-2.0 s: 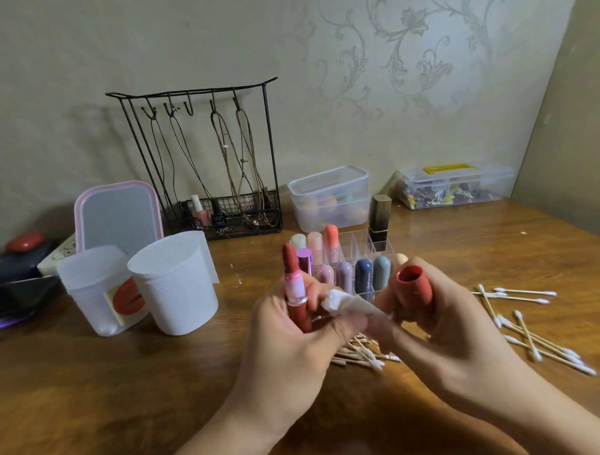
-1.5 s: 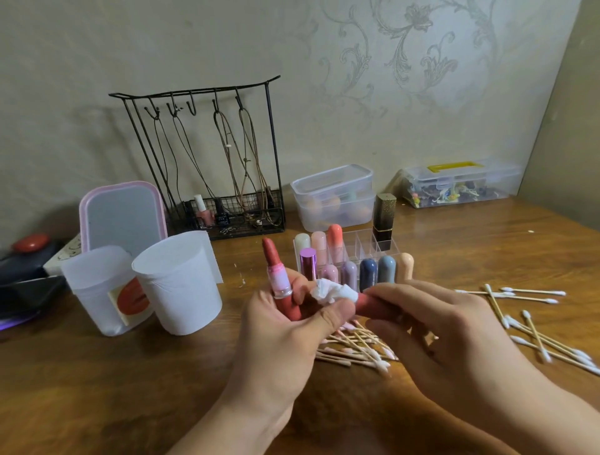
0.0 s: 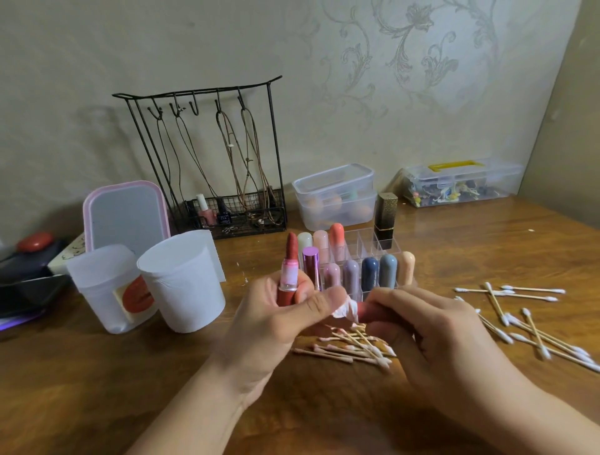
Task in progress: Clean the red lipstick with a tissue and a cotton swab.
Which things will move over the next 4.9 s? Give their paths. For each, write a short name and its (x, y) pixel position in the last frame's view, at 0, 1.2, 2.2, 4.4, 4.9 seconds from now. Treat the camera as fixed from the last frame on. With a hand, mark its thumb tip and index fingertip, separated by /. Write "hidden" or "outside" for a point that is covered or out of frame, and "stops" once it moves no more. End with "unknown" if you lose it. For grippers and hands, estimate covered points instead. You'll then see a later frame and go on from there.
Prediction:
red lipstick tube: (289, 272) (283, 273) (270, 265) (336, 283) (336, 298)
red lipstick cap: (373, 312) (363, 311) (419, 256) (396, 318) (387, 347)
small crumpled white tissue: (344, 308) (335, 301) (341, 298) (345, 354) (345, 354)
left hand: (352, 299)/(304, 310) (345, 298)/(310, 301) (333, 290)/(305, 289) unknown
right hand: (364, 329)/(353, 312) (381, 291)/(391, 355) (431, 251)/(390, 279) (355, 303)/(340, 292) (351, 313)/(357, 299)

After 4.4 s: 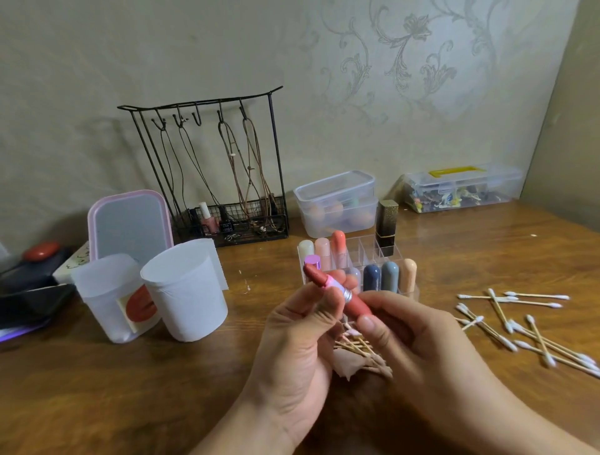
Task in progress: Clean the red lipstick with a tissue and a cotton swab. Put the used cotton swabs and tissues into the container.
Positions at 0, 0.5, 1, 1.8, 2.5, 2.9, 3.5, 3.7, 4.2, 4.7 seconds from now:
red lipstick tube: (337, 292) (338, 307) (348, 297) (337, 310) (327, 308) (309, 275) (296, 278) hidden hidden hidden
red lipstick cap: (397, 327) (389, 357) (396, 347) (395, 306) (376, 299) hidden hidden hidden hidden hidden
small crumpled white tissue: (349, 363) (349, 363) (349, 363) (349, 363) (349, 363) (349, 363) (349, 363) (349, 363) (313, 368) (328, 364)
bunch of lipstick-stained cotton swabs: (364, 350) (364, 350) (364, 350) (364, 350) (364, 350) (364, 350) (364, 350) (332, 354) (319, 376) (330, 370)
right hand: (357, 312)/(342, 301) (353, 322)/(359, 308) (356, 324)/(364, 310) (376, 318)/(375, 298) (358, 301)/(352, 287) (321, 260)/(312, 240) (333, 310)/(357, 316) (311, 331)/(368, 343) (316, 362)/(322, 355) (328, 361)/(326, 349)

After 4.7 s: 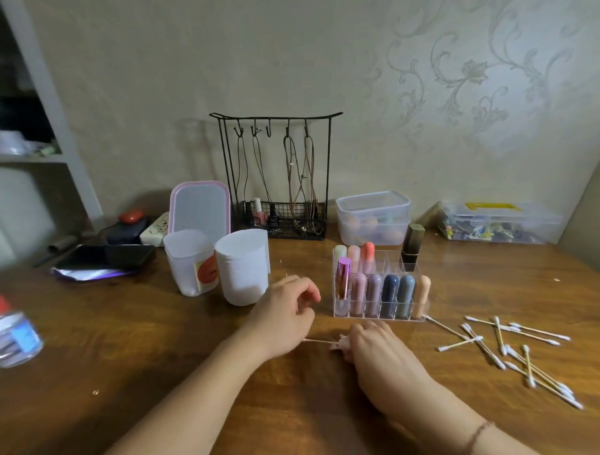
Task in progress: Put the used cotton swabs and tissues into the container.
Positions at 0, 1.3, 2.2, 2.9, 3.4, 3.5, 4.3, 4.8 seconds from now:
small crumpled white tissue: (342, 344) (240, 277) outside hidden hidden hidden hidden hidden
bunch of lipstick-stained cotton swabs: (345, 342) (239, 291) outside hidden hidden hidden hidden hidden
translucent flip-lid swab box with red label: (192, 263) (192, 263) (192, 263) (200, 265) (192, 269) (188, 275) (341, 340) (384, 358)
left hand: (310, 302)/(321, 297) (231, 306)/(230, 296) outside (179, 274)/(153, 233) (194, 255)/(180, 236) (189, 266)/(178, 244) (346, 364)/(322, 273) (419, 386)/(379, 279)
right hand: (343, 340)/(343, 333) (230, 275)/(229, 288) outside (171, 295)/(165, 289) (227, 291)/(215, 292) (238, 290)/(227, 289) (362, 340)/(348, 302) (510, 301)/(520, 298)

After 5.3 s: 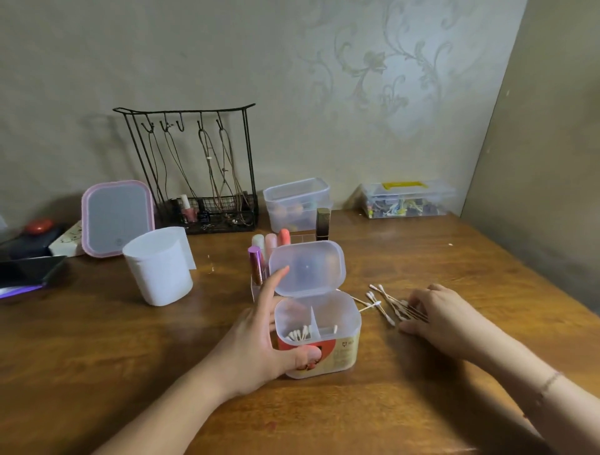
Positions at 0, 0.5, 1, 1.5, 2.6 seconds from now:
bunch of clean cotton swabs: (396, 306) (386, 307) (364, 305) (354, 293) (306, 318)
left hand: (322, 355)/(291, 265) (313, 355)/(286, 267) (308, 354)/(281, 265) (299, 352)/(268, 265) (292, 344)/(244, 256)
right hand: (394, 324)/(405, 306) (413, 297)/(411, 302) (342, 329)/(368, 298) (365, 289)/(364, 291) (310, 247)/(306, 253)

